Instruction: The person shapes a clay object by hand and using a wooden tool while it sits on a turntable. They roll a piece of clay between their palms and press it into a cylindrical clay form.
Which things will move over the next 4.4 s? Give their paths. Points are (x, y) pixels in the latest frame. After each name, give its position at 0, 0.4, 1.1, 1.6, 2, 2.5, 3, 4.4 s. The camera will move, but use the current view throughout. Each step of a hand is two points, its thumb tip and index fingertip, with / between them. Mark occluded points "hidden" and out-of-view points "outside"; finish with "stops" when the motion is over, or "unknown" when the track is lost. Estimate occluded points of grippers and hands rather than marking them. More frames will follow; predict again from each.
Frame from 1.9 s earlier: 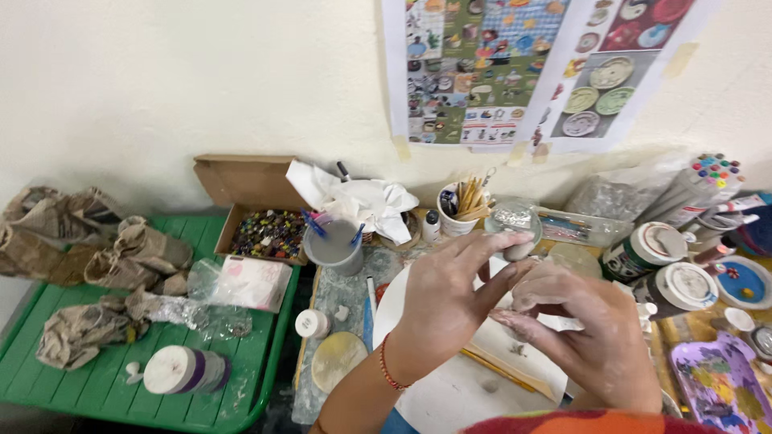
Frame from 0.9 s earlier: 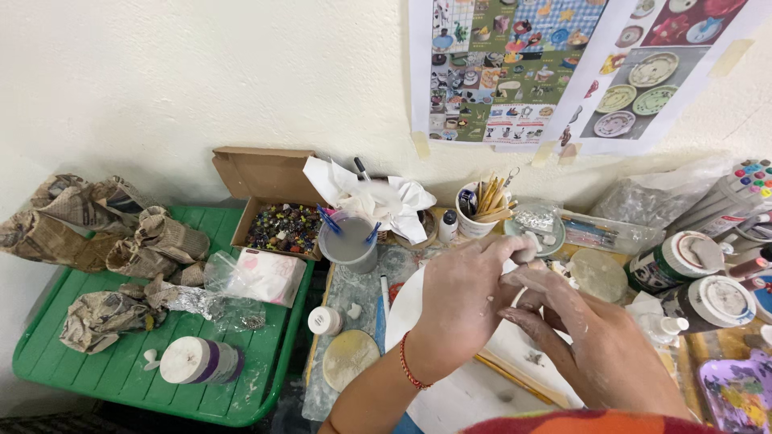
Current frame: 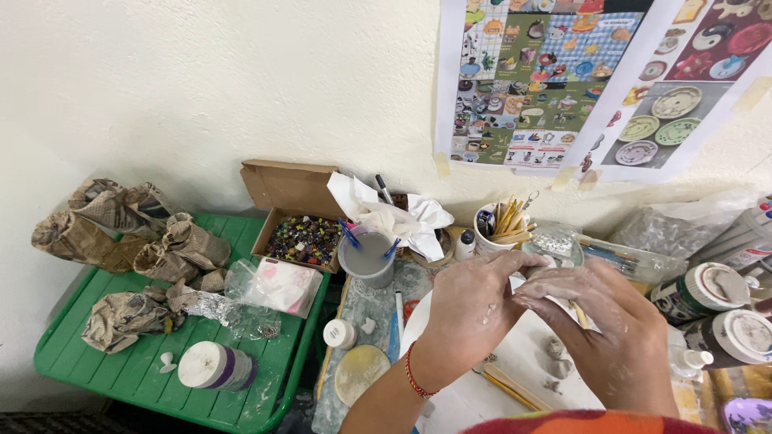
small grey clay figure: (538, 265) (537, 266) (529, 260) (522, 256) (523, 254) (522, 255) (511, 256) (522, 269)
left hand: (534, 293)/(545, 265) (526, 290)/(537, 261) (531, 285)/(536, 259) (520, 281)/(526, 246) (518, 280)/(526, 244) (518, 277)/(526, 247) (509, 277)/(514, 245) (540, 287)/(529, 261)
right hand: (532, 303)/(537, 287) (518, 303)/(526, 286) (515, 293)/(520, 273) (525, 282)/(529, 270) (501, 305)/(511, 279) (508, 305)/(522, 284) (492, 304)/(498, 287) (537, 321)/(549, 309)

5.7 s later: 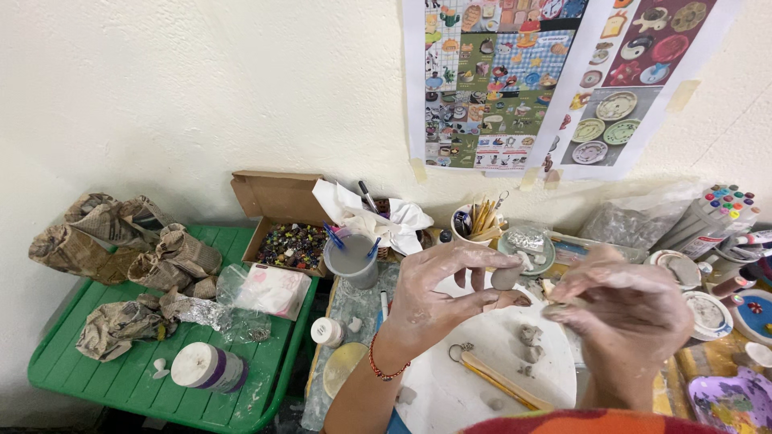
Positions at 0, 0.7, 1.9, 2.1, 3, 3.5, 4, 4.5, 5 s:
small grey clay figure: (507, 275) (506, 284) (496, 262) (495, 261) (490, 260) (499, 262) (501, 262) (488, 265) (515, 260)
left hand: (511, 302)/(509, 262) (506, 303)/(508, 269) (496, 282)/(489, 250) (495, 281)/(488, 249) (490, 276)/(476, 235) (497, 283)/(484, 241) (499, 279)/(488, 241) (502, 283)/(492, 247) (505, 278)/(513, 237)
right hand: (556, 309)/(594, 286) (580, 288)/(622, 271) (554, 286)/(596, 279) (564, 283)/(587, 283) (603, 297)/(600, 279) (601, 297)/(591, 285) (586, 264)/(587, 261) (560, 269)/(575, 261) (562, 265)/(579, 260)

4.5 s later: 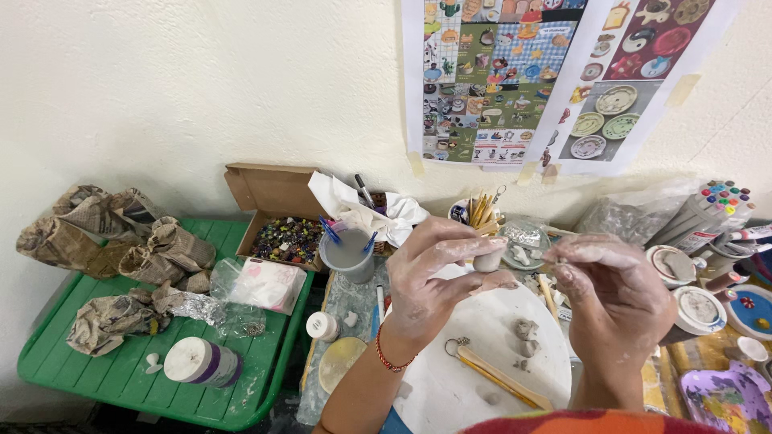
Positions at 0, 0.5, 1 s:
small grey clay figure: (489, 258) (516, 254) (508, 255)
left hand: (503, 277)/(494, 240) (506, 271)/(514, 230) (499, 272)/(512, 235)

